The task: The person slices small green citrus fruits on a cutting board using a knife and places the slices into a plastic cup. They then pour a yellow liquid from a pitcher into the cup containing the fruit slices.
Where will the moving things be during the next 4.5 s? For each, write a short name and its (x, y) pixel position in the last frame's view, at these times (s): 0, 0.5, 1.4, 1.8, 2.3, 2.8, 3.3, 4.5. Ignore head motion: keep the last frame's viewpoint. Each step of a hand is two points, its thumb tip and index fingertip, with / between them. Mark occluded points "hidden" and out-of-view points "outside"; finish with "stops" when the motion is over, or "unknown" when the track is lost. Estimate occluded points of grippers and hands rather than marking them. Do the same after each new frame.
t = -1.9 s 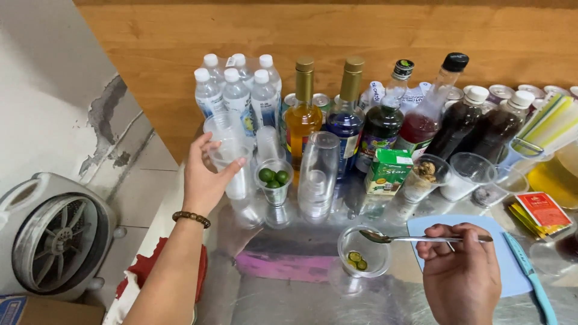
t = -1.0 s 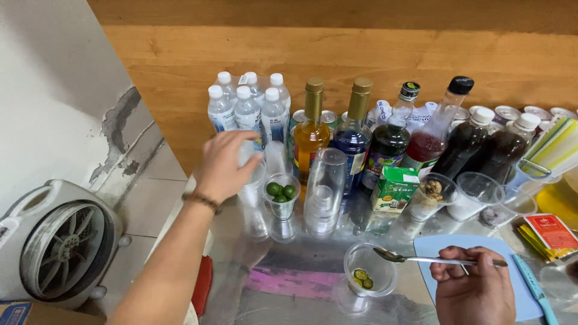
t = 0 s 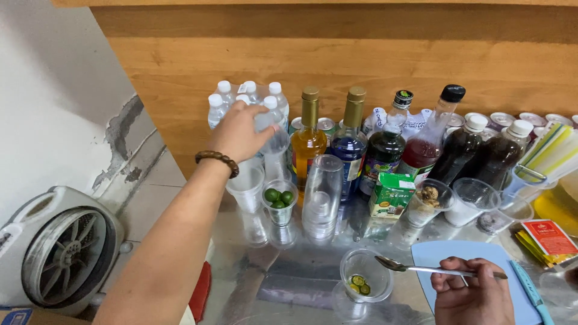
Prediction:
metal spoon: (435, 270) (439, 272) (440, 272) (458, 240) (469, 221) (429, 254) (411, 251) (420, 200)
small clear plastic cup: (275, 140) (273, 158) (275, 133) (321, 168) (305, 156) (274, 161) stops
large empty clear plastic cup: (247, 185) (247, 185) (247, 185) (247, 185) (247, 185) (247, 185) (237, 190) (287, 226)
left hand: (276, 126)/(267, 112) (285, 156)/(279, 131) (274, 146)/(279, 119) (314, 195)/(304, 164) (298, 176)/(304, 143) (276, 157)/(282, 128) (248, 199)/(264, 164) (319, 231)/(320, 144)
right hand: (483, 265)/(472, 266) (487, 266)/(476, 267) (489, 270)/(477, 271) (509, 238)/(496, 243) (530, 222)/(519, 224) (476, 252)/(463, 254) (455, 247)/(445, 248) (468, 186)/(492, 195)

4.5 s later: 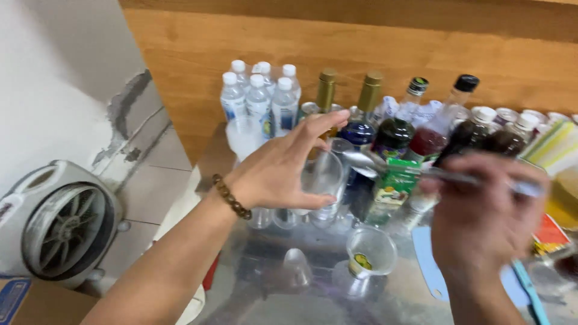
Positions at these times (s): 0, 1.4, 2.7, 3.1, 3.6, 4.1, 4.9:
metal spoon: (433, 173) hidden hidden (386, 204) hidden hidden (387, 182)
large empty clear plastic cup: (320, 181) (376, 173) (364, 182) (383, 196) (383, 196) (381, 229) (371, 191)
left hand: (333, 202)/(342, 117) (355, 181)/(361, 150) (336, 175)/(346, 138) (339, 173)/(347, 143) (341, 184)/(358, 168) (348, 226)/(396, 224) (371, 210)/(367, 170)
right hand: (479, 162)/(502, 169) (383, 192)/(386, 184) (368, 195)/(368, 183) (401, 208)/(406, 184) (418, 249)/(406, 220) (384, 280)/(392, 280) (391, 178)/(395, 170)

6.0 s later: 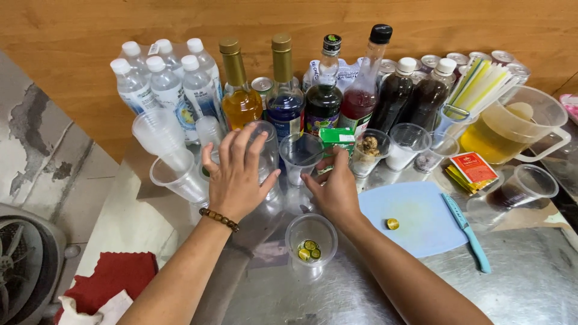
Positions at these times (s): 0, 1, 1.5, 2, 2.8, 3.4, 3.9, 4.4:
plastic cup with citrus slices: (311, 242) (307, 263) (316, 252) (322, 244) (347, 231) (316, 247) (325, 238) (338, 225)
plastic pitcher of yellow liquid: (510, 127) (510, 127) (510, 127) (507, 121) (526, 115) (509, 126) (556, 112) outside
left hand: (275, 170)/(265, 134) (325, 289)/(286, 234) unknown
right hand: (304, 178)/(328, 153) (499, 230)/(506, 227) outside (558, 127)/(550, 134) (506, 185)/(527, 171) (563, 117)/(553, 121) outside outside

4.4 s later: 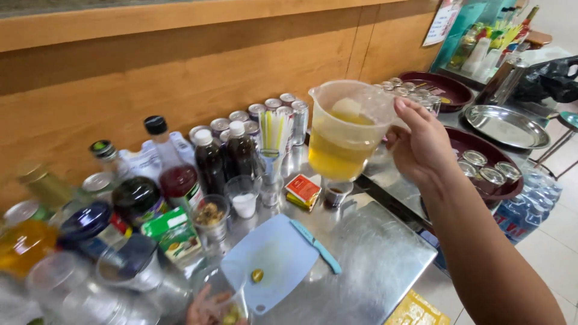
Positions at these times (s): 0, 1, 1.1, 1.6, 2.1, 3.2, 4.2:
plastic cup with citrus slices: (221, 298) (225, 302) (227, 302) (244, 303) stops
plastic pitcher of yellow liquid: (347, 132) (289, 284) (289, 282) (297, 277) (299, 271) (309, 257) (306, 255)
left hand: (237, 312)/(210, 286) outside/(214, 294) outside/(216, 294) outside/(228, 298) stops
right hand: (395, 101)/(397, 99) (335, 258)/(326, 240) (334, 258)/(326, 239) (332, 247)/(323, 231) (333, 239)/(323, 222) (344, 223)/(337, 207) (340, 220)/(334, 206)

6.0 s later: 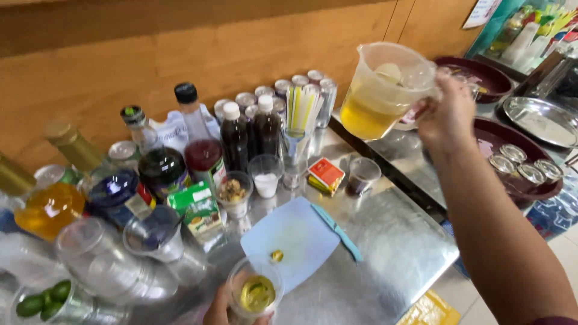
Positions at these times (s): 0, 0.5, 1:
plastic cup with citrus slices: (256, 289) (256, 299) (256, 306)
plastic pitcher of yellow liquid: (384, 93) (352, 126) (340, 129)
right hand: (432, 78)/(438, 78) (384, 105)/(392, 110) (368, 113)/(367, 117)

